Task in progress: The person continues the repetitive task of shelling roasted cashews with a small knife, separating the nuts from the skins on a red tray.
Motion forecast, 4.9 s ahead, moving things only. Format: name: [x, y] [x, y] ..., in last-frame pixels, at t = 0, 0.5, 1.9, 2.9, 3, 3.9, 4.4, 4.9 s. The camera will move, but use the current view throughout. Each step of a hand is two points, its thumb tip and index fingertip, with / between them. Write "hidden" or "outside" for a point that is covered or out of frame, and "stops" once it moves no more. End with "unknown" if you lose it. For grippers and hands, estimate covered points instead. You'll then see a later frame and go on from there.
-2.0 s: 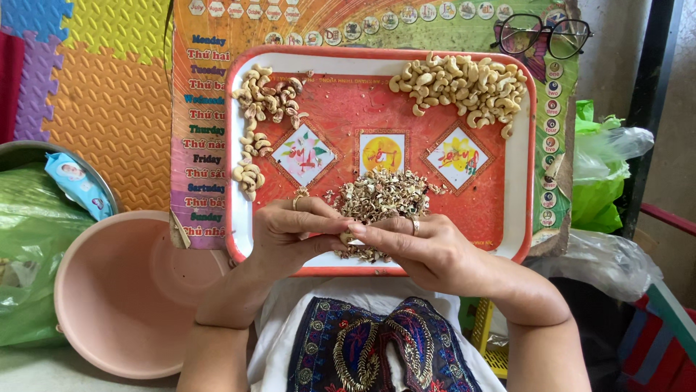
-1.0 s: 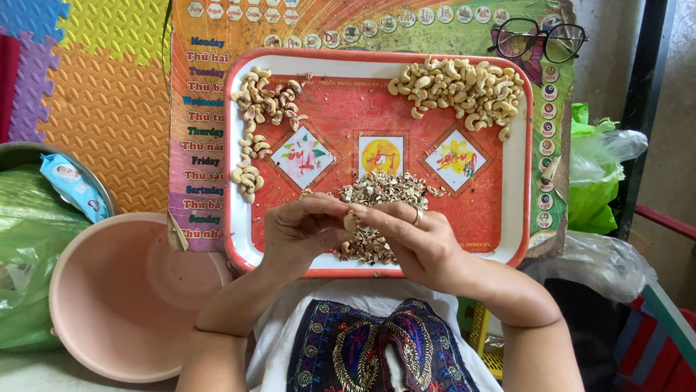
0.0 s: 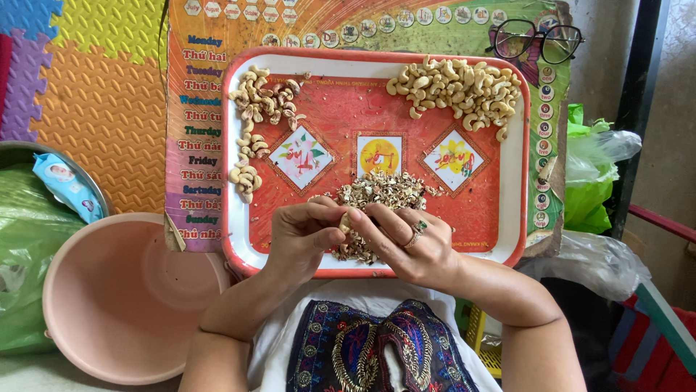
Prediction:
small dark-handled knife: hidden hidden hidden [356, 227] [355, 226] [365, 235] [388, 245] [388, 210]
pale cashew nut: [345, 222] [345, 221] [342, 216] [341, 224] [342, 222] [349, 226] [357, 242] [353, 194]
left hand: [347, 235]/[345, 210] [340, 231]/[345, 210] [330, 221]/[343, 207] [344, 235]/[328, 215] [344, 234]/[332, 229] [346, 229]/[340, 222] [352, 256]/[352, 238] [361, 213]/[360, 178]
right hand: [371, 230]/[351, 217] [382, 232]/[354, 216] [376, 225]/[350, 209] [375, 234]/[354, 217] [373, 234]/[352, 217] [374, 240]/[353, 218] [397, 252]/[381, 228] [399, 222]/[383, 199]

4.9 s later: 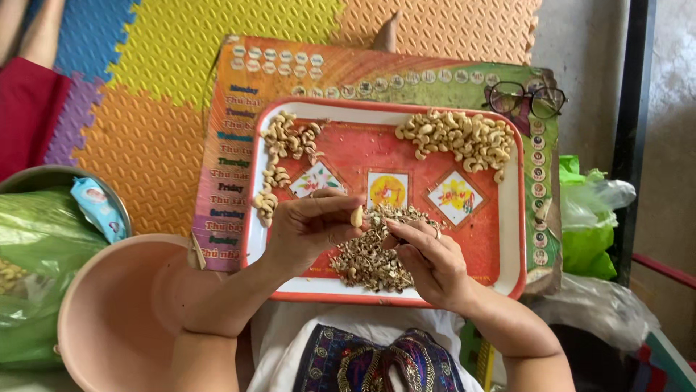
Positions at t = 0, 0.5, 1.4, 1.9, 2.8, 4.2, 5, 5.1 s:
small dark-handled knife: [389, 234] [375, 245] [374, 246] [371, 217] [489, 95] [403, 200] hidden hidden
pale cashew nut: [357, 217] [361, 239] [359, 227] [334, 227] hidden hidden hidden hidden
left hand: [363, 236]/[364, 202] [367, 250]/[362, 227] [366, 249]/[361, 237] [332, 233]/[332, 222] [393, 229]/[391, 168] [252, 147]/[259, 143] [332, 245]/[332, 217] [341, 251]/[339, 224]
right hand: [400, 246]/[385, 223] [394, 254]/[373, 238] [392, 255]/[372, 233] [364, 218]/[358, 213] [474, 86]/[475, 81] [388, 207]/[363, 197] [378, 248]/[360, 229] [377, 249]/[358, 234]

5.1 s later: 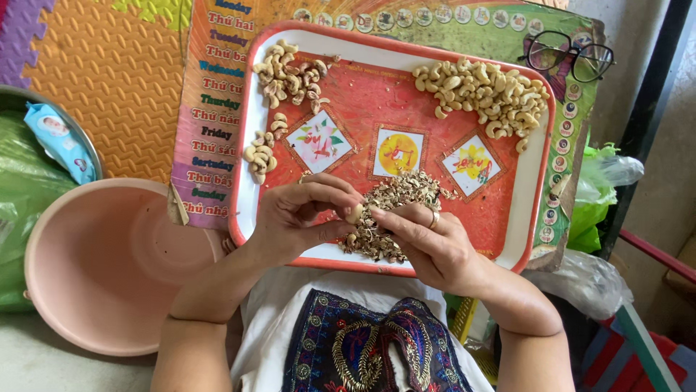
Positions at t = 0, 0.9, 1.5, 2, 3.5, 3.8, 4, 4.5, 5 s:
small dark-handled knife: hidden hidden hidden hidden hidden hidden [393, 219] [407, 208] [477, 87]
pale cashew nut: [353, 213] [357, 228] [356, 230] [358, 234] [367, 218] [366, 218] [366, 217] [369, 218] hidden
left hand: [353, 231]/[354, 202] [363, 247]/[357, 219] [364, 250]/[356, 225] [364, 250]/[356, 228] [371, 233]/[363, 185] [363, 224]/[365, 202] [362, 221]/[362, 211] [361, 222]/[369, 216] [259, 108]/[268, 100]
right hand: [393, 232]/[376, 214] [389, 241]/[369, 225] [398, 248]/[369, 232] [399, 244]/[370, 231] [405, 229]/[380, 211] [403, 219]/[385, 197] [385, 224]/[381, 206] [370, 219]/[368, 206] [436, 61]/[441, 60]

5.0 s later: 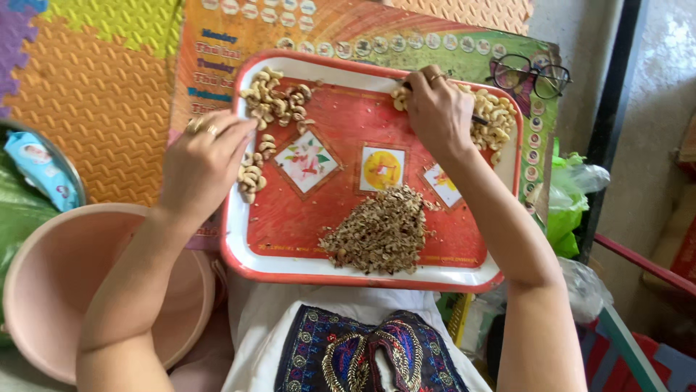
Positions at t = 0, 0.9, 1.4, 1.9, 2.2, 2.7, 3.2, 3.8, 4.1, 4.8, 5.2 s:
small dark-handled knife: [448, 107] [398, 202] [410, 197] [411, 210] [409, 232] [374, 252] hidden hidden hidden hidden hidden
cashew nut with skin flecks: hidden [326, 164] [368, 198] [373, 213] [369, 243] [347, 229] [338, 233] [336, 240] stops
left hand: [245, 130]/[253, 122] [307, 168]/[312, 158] [436, 351]/[453, 311] unknown
right hand: [410, 83]/[414, 83] [365, 207]/[361, 180] [372, 207]/[369, 195] [375, 220]/[370, 208] [374, 239]/[367, 230] [384, 255]/[358, 225] [371, 239]/[352, 219] [368, 251]/[348, 234] [372, 259]/[349, 243] [368, 263]/[341, 251] [374, 242]/[352, 229]

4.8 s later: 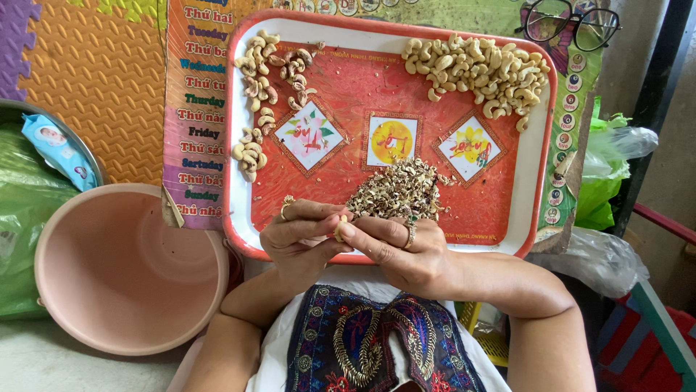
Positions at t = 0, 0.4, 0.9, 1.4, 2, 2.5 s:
left hand: [351, 249]/[337, 223] [350, 241]/[332, 206] [353, 243]/[339, 215] [356, 244]/[340, 218] [358, 239]/[342, 215] [350, 240]/[331, 208]
right hand: [370, 246]/[339, 234] [379, 223]/[352, 210] [378, 229]/[353, 213] [377, 231]/[353, 218] [382, 231]/[360, 210] [378, 228]/[350, 215]

